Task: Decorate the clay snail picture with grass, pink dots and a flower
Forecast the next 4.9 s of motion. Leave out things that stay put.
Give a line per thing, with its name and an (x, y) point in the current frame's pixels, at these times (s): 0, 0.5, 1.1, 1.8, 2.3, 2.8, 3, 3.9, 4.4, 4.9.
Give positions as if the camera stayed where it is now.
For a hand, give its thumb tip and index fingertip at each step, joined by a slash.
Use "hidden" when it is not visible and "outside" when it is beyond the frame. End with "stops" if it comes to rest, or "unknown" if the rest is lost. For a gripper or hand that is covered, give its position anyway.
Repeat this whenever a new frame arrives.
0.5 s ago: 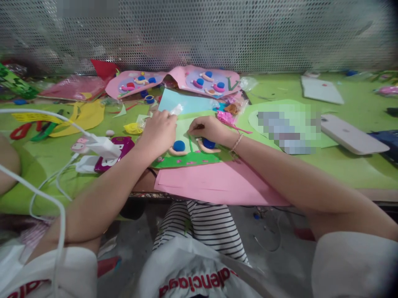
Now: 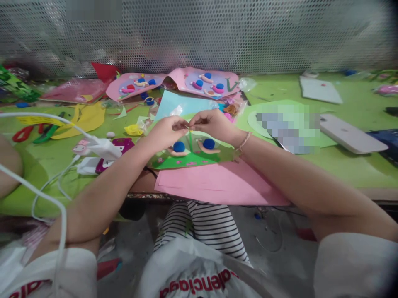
left hand: (186, 130)/(188, 126) (191, 136)/(191, 129) (189, 136)/(184, 130) (189, 138)/(187, 134) (192, 139)/(188, 138) (191, 137)/(189, 135) (191, 135)/(188, 133) (191, 138)/(189, 136) stops

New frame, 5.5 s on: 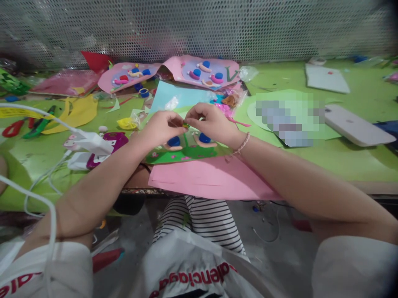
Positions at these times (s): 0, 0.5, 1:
right hand: (187, 120)/(188, 122) (189, 119)/(188, 123) (197, 119)/(187, 123)

